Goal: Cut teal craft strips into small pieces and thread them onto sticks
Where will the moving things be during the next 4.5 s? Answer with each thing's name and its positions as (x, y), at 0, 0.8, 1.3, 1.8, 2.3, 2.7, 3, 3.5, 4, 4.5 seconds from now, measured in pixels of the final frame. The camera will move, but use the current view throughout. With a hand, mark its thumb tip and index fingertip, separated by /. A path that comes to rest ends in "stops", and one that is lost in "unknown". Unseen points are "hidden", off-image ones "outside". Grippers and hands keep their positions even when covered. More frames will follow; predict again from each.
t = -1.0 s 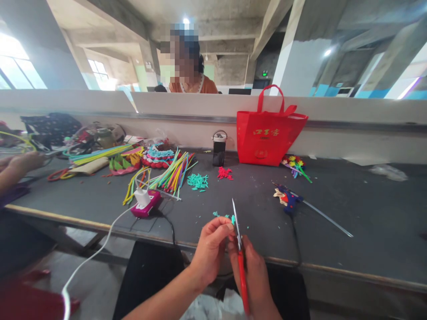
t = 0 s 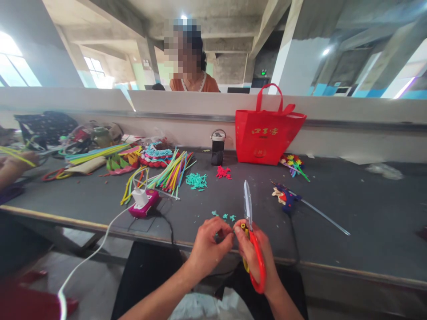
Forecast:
red-handled scissors: (250, 231) (233, 253) (233, 253) (233, 251) (232, 243) (243, 233) (252, 225) (252, 227) (235, 248) (231, 248)
small teal craft piece: (234, 232) (227, 223) (228, 225) (229, 224) (227, 219) (224, 214) (231, 223) (234, 226) (223, 213) (225, 217)
left hand: (233, 236)/(233, 239) (227, 226)/(225, 233) (228, 227)/(227, 236) (228, 225)/(227, 232) (229, 225)/(228, 231) (222, 218)/(222, 229) (231, 228)/(230, 235) (232, 232)/(232, 235) (223, 219)/(221, 224) (227, 220)/(225, 224)
right hand: (238, 227)/(233, 232) (224, 254)/(226, 244) (227, 249)/(227, 247) (226, 245)/(224, 241) (226, 236)/(221, 236) unknown

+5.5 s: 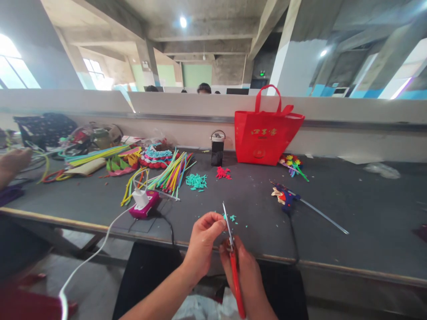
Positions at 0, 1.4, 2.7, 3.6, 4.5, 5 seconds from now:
red-handled scissors: (232, 249) (259, 220) (237, 220) (232, 246) (233, 245) (236, 243)
left hand: (225, 222)/(225, 225) (213, 224)/(215, 224) (224, 225)/(226, 227) (224, 217)/(223, 221) (229, 222)/(228, 226) (230, 223)/(229, 227)
right hand: (224, 246)/(224, 241) (247, 217)/(246, 220) (232, 219)/(230, 222) (227, 242)/(229, 236) (228, 245)/(229, 237) (233, 241)/(231, 241)

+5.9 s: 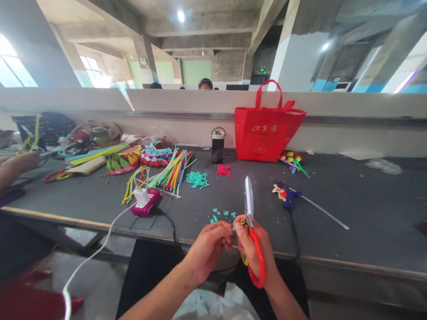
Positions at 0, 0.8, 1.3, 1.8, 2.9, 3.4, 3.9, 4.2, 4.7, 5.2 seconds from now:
red-handled scissors: (251, 228) (241, 238) (233, 245) (234, 245) (239, 237) (244, 234) (250, 231) (254, 228) (239, 247) (237, 251)
small teal craft piece: (233, 228) (224, 213) (226, 217) (226, 216) (233, 214) (229, 215) (234, 224) (236, 230) (227, 216) (230, 222)
left hand: (231, 232)/(231, 236) (224, 219)/(224, 223) (226, 221)/(225, 225) (228, 221)/(226, 227) (233, 220)/(231, 224) (229, 223)/(227, 227) (231, 233)/(231, 235) (236, 233)/(234, 237) (228, 223)/(225, 226) (231, 227)/(228, 231)
right hand: (237, 223)/(234, 229) (232, 235)/(231, 234) (227, 246)/(228, 239) (232, 245)/(230, 242) (230, 233)/(228, 233) unknown

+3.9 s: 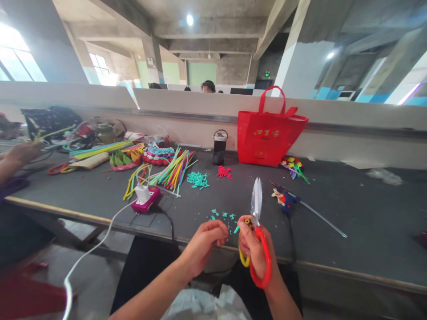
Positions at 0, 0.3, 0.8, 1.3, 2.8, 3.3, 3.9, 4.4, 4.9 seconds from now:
red-handled scissors: (248, 233) (252, 230) (236, 248) (234, 251) (247, 246) (268, 223) (250, 223) (241, 217) (238, 217)
small teal craft piece: (232, 225) (235, 231) (226, 216) (229, 222) (224, 215) hidden hidden hidden hidden
left hand: (229, 234)/(229, 236) (234, 233)/(232, 237) (227, 224)/(224, 226) (230, 227)/(227, 231) (224, 220)/(222, 224) (206, 199)/(211, 197) (214, 215)/(215, 218) (221, 219)/(223, 220) (229, 218)/(232, 213)

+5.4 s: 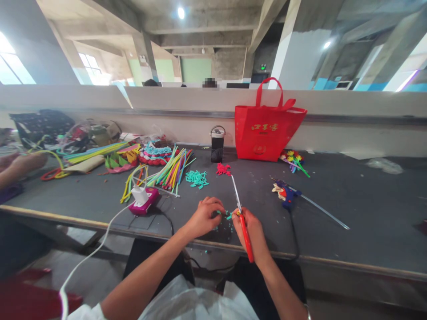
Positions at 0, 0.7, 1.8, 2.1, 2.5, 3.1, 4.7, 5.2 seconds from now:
red-handled scissors: (242, 214) (235, 243) (250, 238) (251, 230) (252, 230) (237, 249) (238, 248) hidden
small teal craft piece: (229, 217) (219, 209) (226, 218) (232, 230) (233, 233) (223, 215) (232, 229) (231, 230)
left hand: (219, 217)/(226, 216) (219, 213)/(219, 215) (225, 224)/(224, 229) (229, 234)/(230, 239) (227, 231)/(227, 234) (223, 224)/(222, 226) (233, 232)/(230, 235) (231, 236)/(230, 238)
right hand: (235, 214)/(233, 216) (229, 241)/(232, 231) (235, 234)/(232, 232) (235, 228)/(231, 229) (238, 226)/(236, 232) (227, 245)/(230, 241) (225, 239)/(222, 238) unknown

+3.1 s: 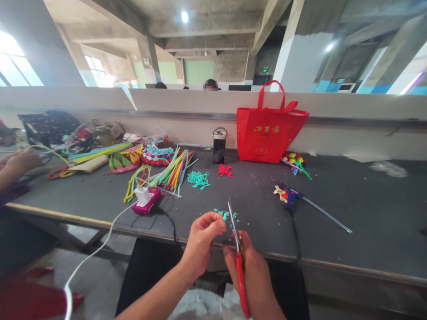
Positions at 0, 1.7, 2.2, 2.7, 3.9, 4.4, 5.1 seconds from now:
red-handled scissors: (238, 250) (239, 249) hidden hidden (235, 252) (254, 235) (250, 226)
small teal craft piece: (225, 216) (234, 230) (233, 230) (237, 234) (229, 223) (220, 209) hidden
left hand: (224, 224)/(224, 227) (234, 232)/(231, 236) (232, 237)/(232, 239) (232, 236)/(231, 237) (230, 228)/(228, 232) (219, 213)/(219, 215) (219, 213)/(220, 213)

